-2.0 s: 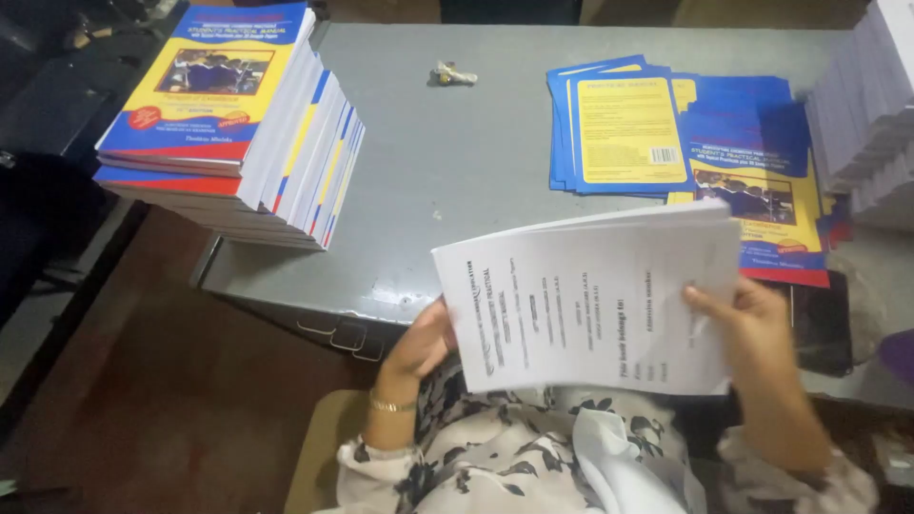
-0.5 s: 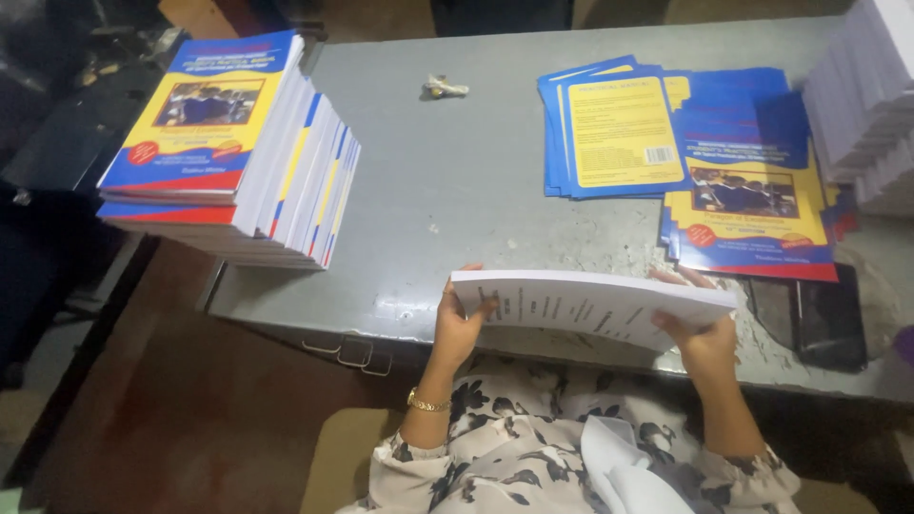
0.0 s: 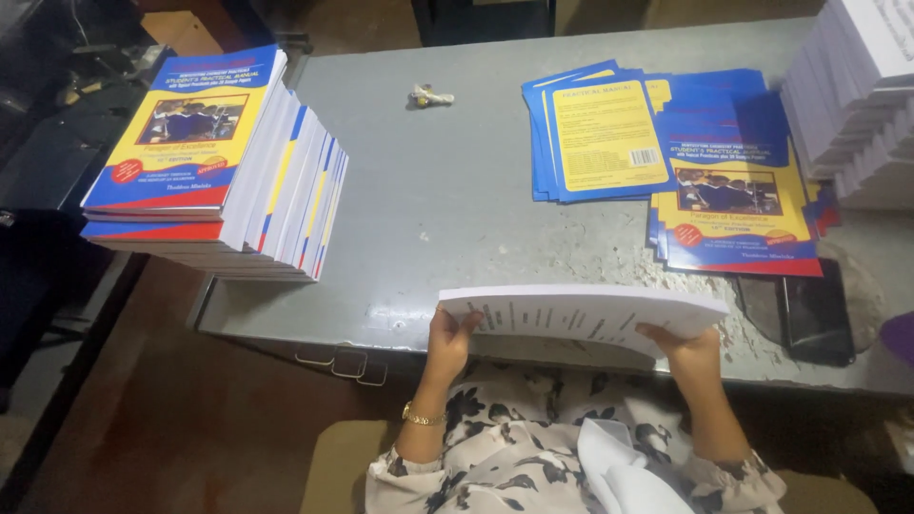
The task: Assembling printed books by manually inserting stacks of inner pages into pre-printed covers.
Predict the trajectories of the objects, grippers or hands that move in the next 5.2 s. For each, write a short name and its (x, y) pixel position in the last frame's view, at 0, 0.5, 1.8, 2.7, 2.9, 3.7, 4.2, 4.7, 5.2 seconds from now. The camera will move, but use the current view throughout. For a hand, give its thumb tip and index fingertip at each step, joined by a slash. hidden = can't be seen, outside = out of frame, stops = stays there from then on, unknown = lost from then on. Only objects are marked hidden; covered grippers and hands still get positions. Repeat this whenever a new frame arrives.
stack of white printed pages: (583, 314) (582, 318) (607, 314) outside outside outside hidden hidden hidden
left hand: (483, 314)/(474, 302) (471, 321)/(475, 311) (465, 289)/(482, 283) (500, 298)/(500, 290) (500, 297)/(500, 291) (502, 298)/(503, 293) (389, 259)/(380, 252) (255, 197)/(223, 174) (227, 177)/(221, 176)
right hand: (635, 326)/(663, 303) (661, 356)/(651, 335) (720, 357)/(704, 328) outside outside outside (578, 311)/(597, 277) stops

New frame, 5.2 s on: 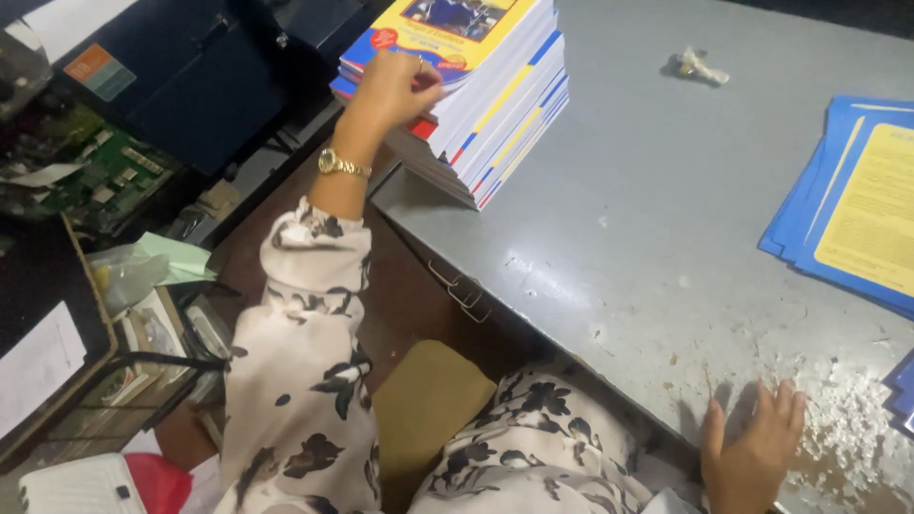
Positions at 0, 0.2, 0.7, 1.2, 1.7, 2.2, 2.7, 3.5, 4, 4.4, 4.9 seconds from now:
blue, yellow and red front cover with photo: (446, 26) (446, 26) (446, 26) (452, 24) (457, 44) (576, 256) (643, 363) (695, 441) (730, 398) (733, 404) (724, 392)
stack of white printed pages: hidden hidden hidden hidden (469, 105) (583, 278) (648, 375) (704, 441) (749, 378) (750, 387) (725, 398)
left hand: (444, 91)/(440, 87) (446, 98)/(441, 91) (447, 109)/(439, 96) (429, 91)/(459, 60) (466, 118)/(470, 113) (642, 309)/(647, 311) (768, 495)/(752, 440) (593, 380)/(592, 377) (620, 347)/(608, 301) (615, 345)/(608, 306) (599, 334)/(612, 305)
right hand: (718, 405)/(760, 385) (719, 407)/(761, 386) (721, 409)/(762, 388) (725, 412)/(765, 392) (727, 418)/(755, 397) (590, 379)/(627, 332) (673, 449)/(693, 438) outside/(805, 504) (829, 482)/outside (812, 458)/(870, 425) (788, 487)/(806, 462)

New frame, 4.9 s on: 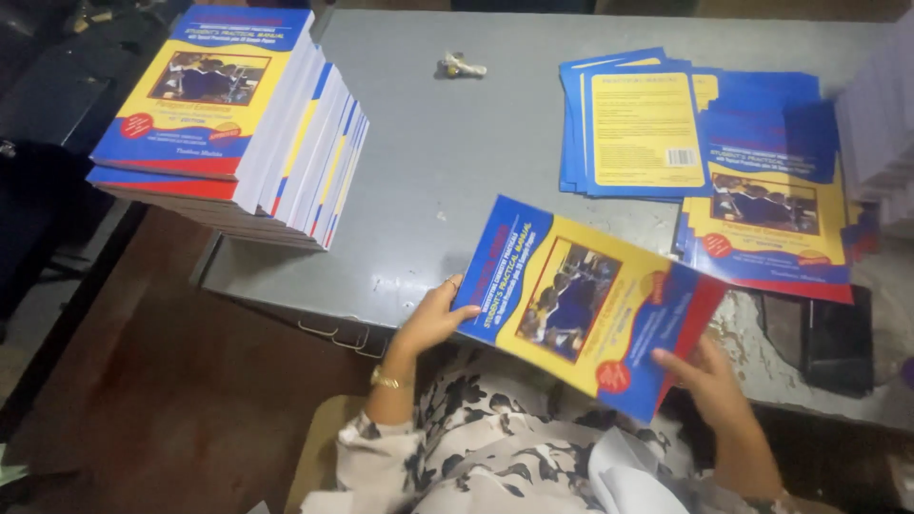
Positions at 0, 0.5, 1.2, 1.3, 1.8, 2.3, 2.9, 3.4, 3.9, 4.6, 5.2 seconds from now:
blue, yellow and red front cover with photo: (588, 307) (577, 305) (569, 286) (571, 286) (569, 256) (486, 253) (459, 256) (471, 254) (449, 268) (453, 276) (441, 277)
stack of white printed pages: (588, 310) (578, 307) (563, 292) (564, 292) (579, 292) stops
left hand: (480, 308)/(480, 279) (529, 234)/(536, 212) (619, 398)/(620, 366) (621, 391)/(620, 364) (533, 327)/(522, 328) (421, 336)/(415, 343) (454, 237)/(431, 207) (460, 208)/(446, 218) (407, 224)/(396, 236) (406, 239)/(401, 257) (390, 259)/(386, 278)
right hand: (657, 355)/(659, 330) (585, 388)/(582, 376) (561, 388)/(561, 388) (559, 387)/(560, 389) (598, 376)/(594, 371) (501, 251)/(514, 220) (499, 257)/(509, 225) (516, 257)/(525, 230) (510, 235)/(511, 208) (525, 245)/(529, 217) (523, 245)/(528, 218)

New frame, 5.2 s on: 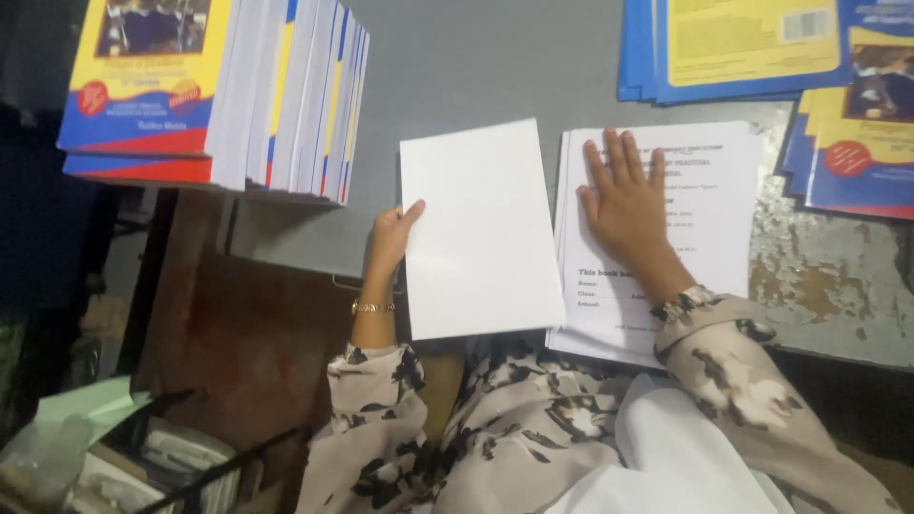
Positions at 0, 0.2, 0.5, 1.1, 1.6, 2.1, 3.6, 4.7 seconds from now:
blue, yellow and red front cover with photo: (480, 231) (477, 235) (481, 253) (447, 266) (460, 284) outside outside outside
stack of white printed pages: (654, 243) (654, 243) (654, 243) (654, 243) (654, 243) (654, 243) (520, 417) (574, 323)
blue and yellow back cover with barcode: hidden hidden hidden hidden hidden hidden (629, 284) (592, 244)
left hand: (421, 209)/(418, 229) (420, 211)/(419, 234) (432, 271)/(406, 253) (397, 289)/(375, 277) (408, 299)/(393, 274) (513, 333)/(514, 354) (568, 265)/(653, 297) (508, 129)/(514, 111)
right hand: (579, 183)/(586, 143) (578, 183)/(586, 145) (580, 184)/(589, 145) (581, 187)/(591, 148) (522, 354)/(501, 303) (898, 192)/(899, 179) (684, 448)/(632, 407) (603, 345)/(572, 332)

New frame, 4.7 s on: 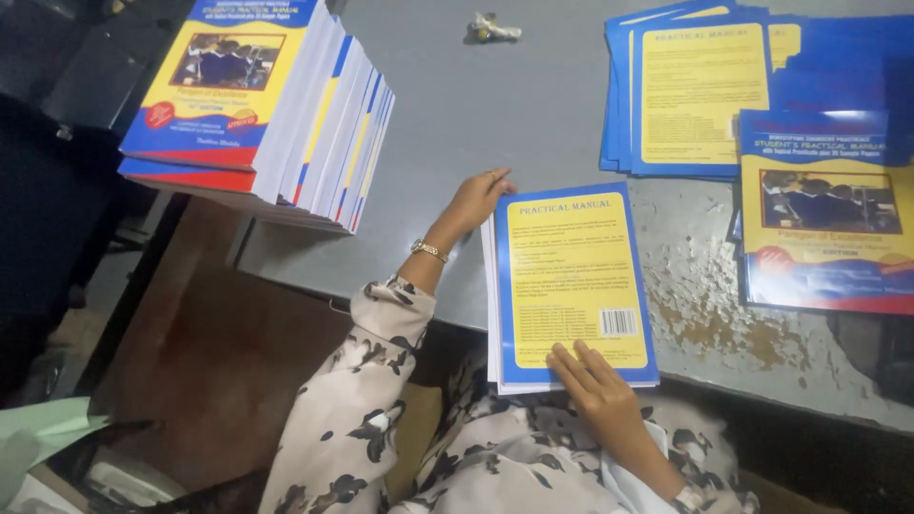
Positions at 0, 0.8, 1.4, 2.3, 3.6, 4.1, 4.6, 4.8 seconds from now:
stack of white printed pages: (550, 297) (557, 329) (557, 329) (545, 300) (532, 320) (547, 305) (488, 270) (476, 242)
blue and yellow back cover with barcode: (571, 283) (575, 280) (595, 279) (736, 258) (707, 260) (706, 269) (677, 70) (665, 93)
left hand: (506, 181)/(512, 169) (509, 188)/(503, 187) (554, 314)/(559, 287) (592, 349)/(594, 308) (508, 322)/(511, 312) (512, 324)/(510, 308) (552, 362)/(559, 334) (483, 313)/(484, 312)
right hand: (578, 377)/(550, 358) (582, 371)/(555, 359) (539, 398)/(571, 334) (754, 365)/(743, 387) (778, 361)/(802, 355) (739, 356)/(779, 342) (673, 135)/(665, 127) (657, 176)/(641, 158)

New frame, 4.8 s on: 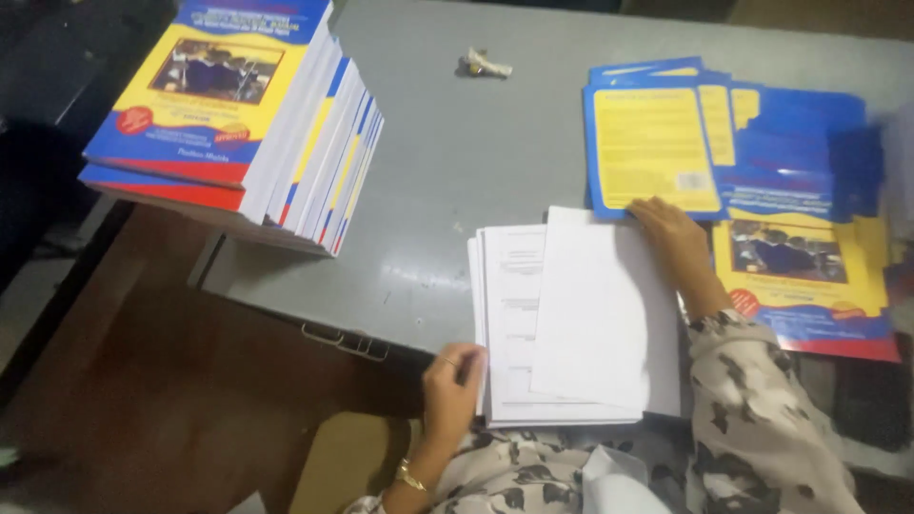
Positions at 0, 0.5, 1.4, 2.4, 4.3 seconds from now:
stack of white printed pages: (560, 321) (580, 346) outside (751, 470) outside
left hand: (480, 355)/(482, 354) (503, 378)/(500, 375) (499, 370)/(468, 337) (540, 332)/(517, 315) (536, 331)/(520, 296)
right hand: (645, 224)/(631, 206) (542, 450)/(546, 366) (688, 379)/(686, 359) (698, 374)/(723, 346) (766, 397)/(779, 342)

